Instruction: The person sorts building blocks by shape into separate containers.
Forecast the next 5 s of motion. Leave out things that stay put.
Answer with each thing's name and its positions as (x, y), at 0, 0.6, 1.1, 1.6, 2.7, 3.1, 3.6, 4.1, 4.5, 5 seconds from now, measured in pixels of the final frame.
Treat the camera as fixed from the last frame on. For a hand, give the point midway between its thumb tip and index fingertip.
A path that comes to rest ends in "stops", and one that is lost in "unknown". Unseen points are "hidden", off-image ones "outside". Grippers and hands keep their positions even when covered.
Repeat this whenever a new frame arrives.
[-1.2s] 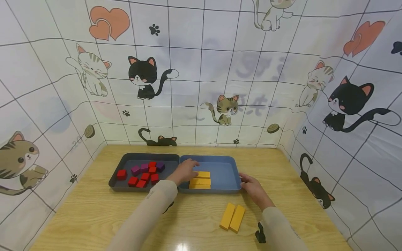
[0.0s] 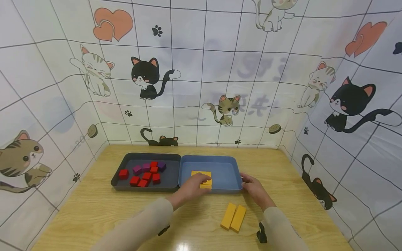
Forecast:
yellow rectangular block: (228, 216) (228, 216) (228, 216) (230, 216) (225, 208) (223, 207) (221, 206) (221, 197) (221, 182) (222, 179)
left hand: (214, 186) (225, 207) (229, 215) (230, 218) (223, 213) (218, 210) (217, 208) (218, 198) (218, 184) (221, 180)

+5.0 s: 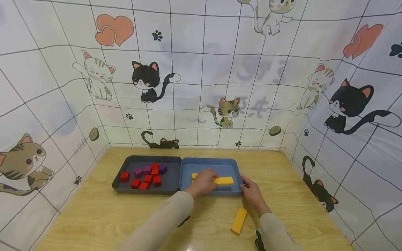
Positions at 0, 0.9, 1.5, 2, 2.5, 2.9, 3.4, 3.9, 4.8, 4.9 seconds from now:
yellow rectangular block: (222, 181) (228, 189) stops
yellow rectangular block: (239, 220) (239, 220) (239, 220) (240, 220) (242, 220) (237, 221) (236, 220) (230, 215) (223, 200) (222, 197)
left hand: (221, 182) (225, 183) (233, 199) (242, 226) (237, 225) (232, 221) (230, 220) (225, 215) (220, 201) (220, 199)

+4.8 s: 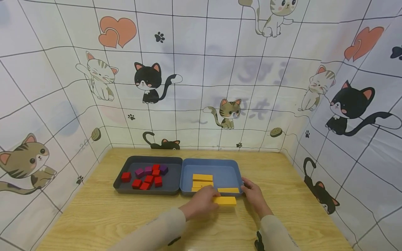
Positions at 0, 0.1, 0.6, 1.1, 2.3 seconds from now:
yellow rectangular block: (224, 201) (223, 198) (218, 184) (217, 177) (223, 178)
left hand: (221, 202) (221, 199) (216, 187) (215, 180) (222, 178)

